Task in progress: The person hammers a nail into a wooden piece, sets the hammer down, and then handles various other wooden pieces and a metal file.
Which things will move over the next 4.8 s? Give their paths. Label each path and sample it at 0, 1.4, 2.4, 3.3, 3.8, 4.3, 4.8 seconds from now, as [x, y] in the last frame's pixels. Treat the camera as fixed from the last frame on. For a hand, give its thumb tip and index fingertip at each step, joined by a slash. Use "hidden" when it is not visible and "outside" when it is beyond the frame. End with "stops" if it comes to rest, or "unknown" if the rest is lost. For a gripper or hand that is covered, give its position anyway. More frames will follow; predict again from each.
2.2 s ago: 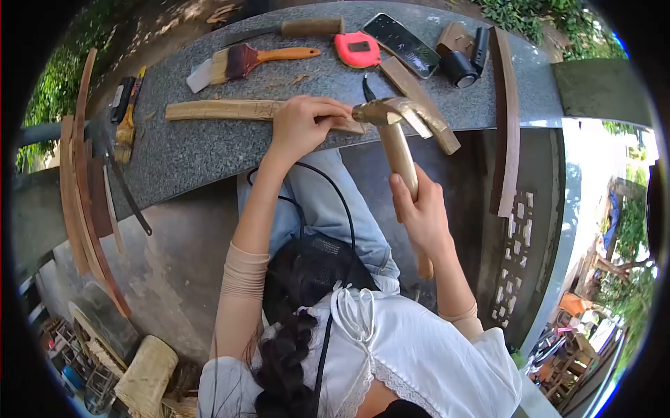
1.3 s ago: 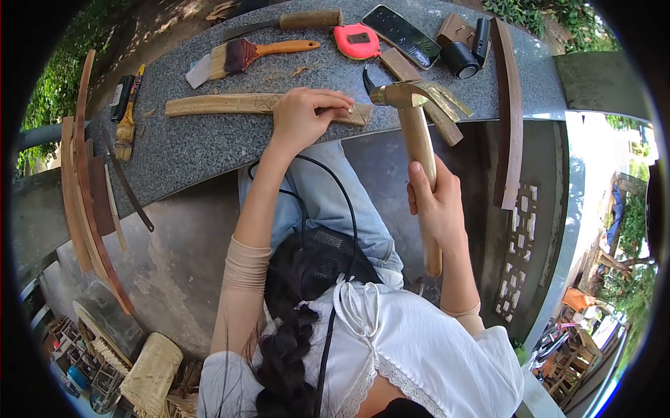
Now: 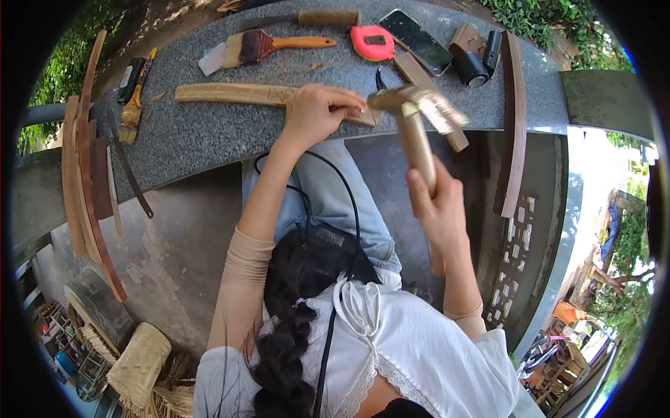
claw hammer with wooden handle: [419, 157] [434, 156] [414, 159] [433, 163] [419, 159] [413, 167] [426, 156]
right hand: [405, 171]/[413, 175] [419, 168]/[419, 177] [401, 170]/[408, 176] [421, 170]/[416, 181] [406, 173]/[411, 184] [401, 179]/[409, 184] [403, 173]/[409, 180]

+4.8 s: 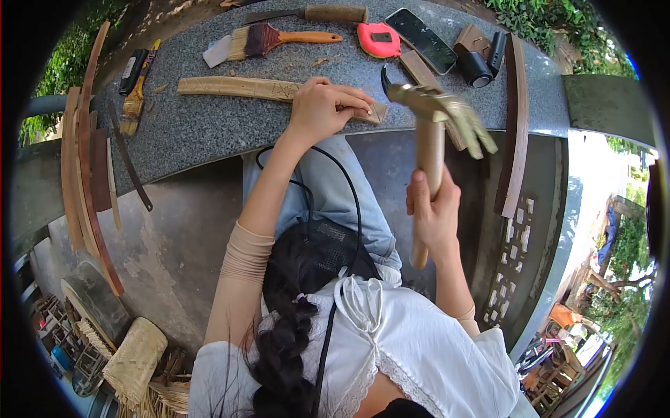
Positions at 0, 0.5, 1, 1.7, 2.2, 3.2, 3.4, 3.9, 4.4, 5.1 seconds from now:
claw hammer with wooden handle: [430, 153] [415, 160] [434, 163] [430, 164] [427, 153] [432, 152] [428, 156] [419, 156] [412, 157] [431, 153]
right hand: [408, 169]/[413, 176] [403, 169]/[409, 176] [423, 172]/[421, 185] [419, 172]/[418, 183] [410, 167]/[414, 177] [418, 162]/[421, 174] [416, 164]/[418, 176] [404, 167]/[413, 177] [396, 167]/[406, 172] [420, 163]/[421, 176]

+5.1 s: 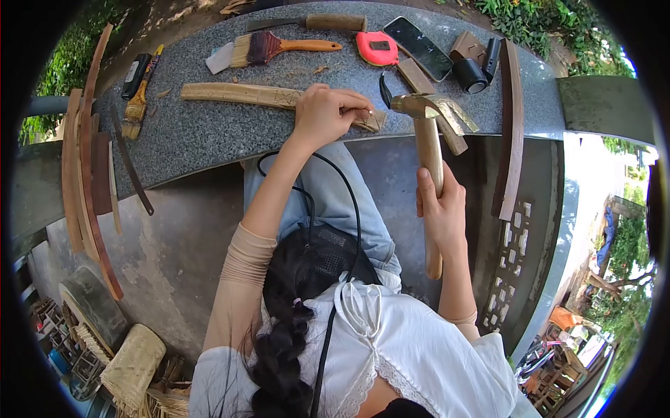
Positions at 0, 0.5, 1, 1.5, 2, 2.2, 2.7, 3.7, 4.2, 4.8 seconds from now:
claw hammer with wooden handle: [429, 158] [437, 146] [413, 162] [426, 157] [424, 157] [425, 159] [437, 148] [444, 150] [419, 160] [416, 170]
right hand: [418, 167]/[420, 180] [420, 159]/[421, 172] [404, 172]/[412, 181] [402, 173]/[409, 179] [408, 170]/[414, 179] [412, 169]/[415, 181] [420, 163]/[423, 175] [421, 171]/[425, 175] [404, 174]/[412, 182] [406, 173]/[412, 185]

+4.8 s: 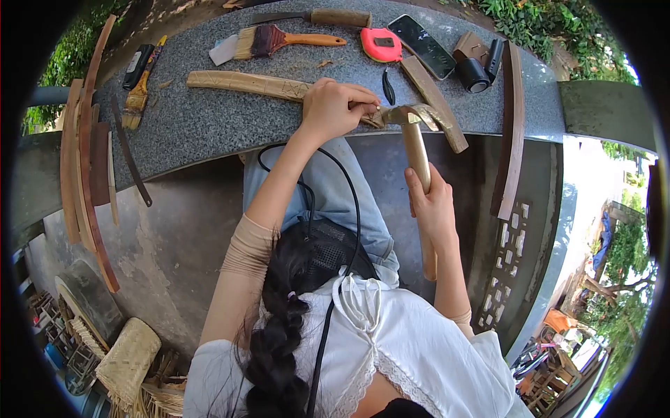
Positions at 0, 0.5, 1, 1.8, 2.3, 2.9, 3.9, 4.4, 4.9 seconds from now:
claw hammer with wooden handle: [418, 166] [414, 165] [413, 165] [418, 153] [436, 145] [429, 151] [438, 153] [418, 161] [434, 147]
right hand: [407, 169]/[413, 181] [402, 169]/[404, 182] [401, 169]/[402, 181] [412, 158]/[417, 167] [416, 161]/[423, 168] [413, 166]/[420, 175] [419, 166]/[426, 175] [406, 172]/[417, 181] [417, 161]/[424, 174]

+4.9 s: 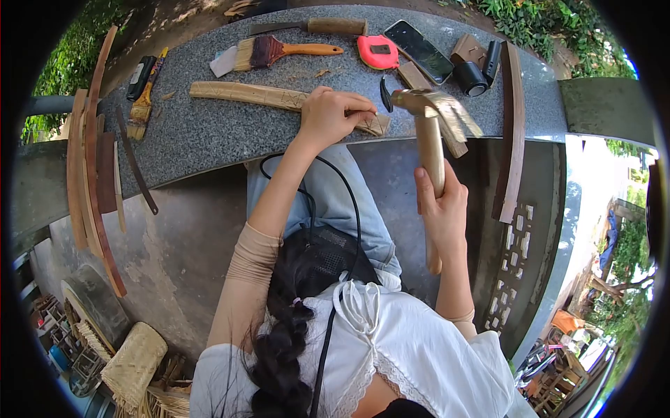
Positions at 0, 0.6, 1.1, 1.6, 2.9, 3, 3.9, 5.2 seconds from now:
claw hammer with wooden handle: [430, 154] [419, 157] [420, 157] [435, 153] [409, 177] [409, 176] [420, 171] [414, 156]
right hand: [414, 168]/[422, 181] [407, 168]/[416, 176] [401, 171]/[410, 176] [416, 167]/[421, 175] [396, 185]/[400, 190] [397, 183]/[399, 190] [407, 180]/[408, 190] [401, 166]/[412, 174]

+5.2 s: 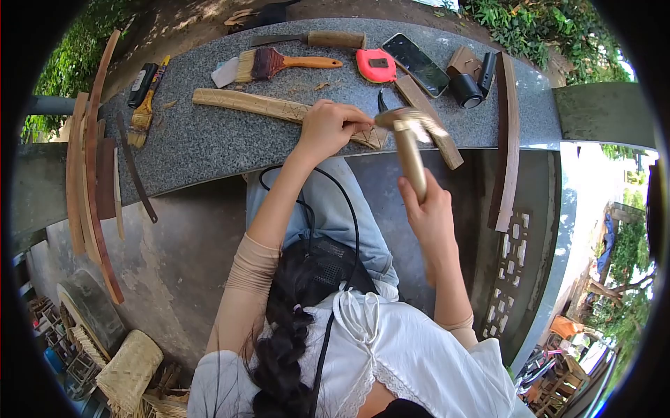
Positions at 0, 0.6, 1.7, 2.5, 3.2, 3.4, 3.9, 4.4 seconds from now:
claw hammer with wooden handle: [411, 168] [427, 163] [408, 184] [407, 186] [435, 160] [423, 166] [428, 160] [409, 171]
left hand: [369, 126]/[370, 123] [370, 124]/[369, 123] [370, 127]/[369, 125] [370, 122]/[373, 121] [369, 122]/[372, 123] [369, 122]/[371, 123] [370, 141]/[370, 122] [370, 146]/[366, 124]
right hand: [399, 178]/[409, 185] [405, 176]/[412, 183] [397, 194]/[401, 200] [395, 194]/[399, 201] [414, 173]/[418, 182] [410, 176]/[418, 188] [410, 172]/[414, 183] [397, 180]/[408, 186]

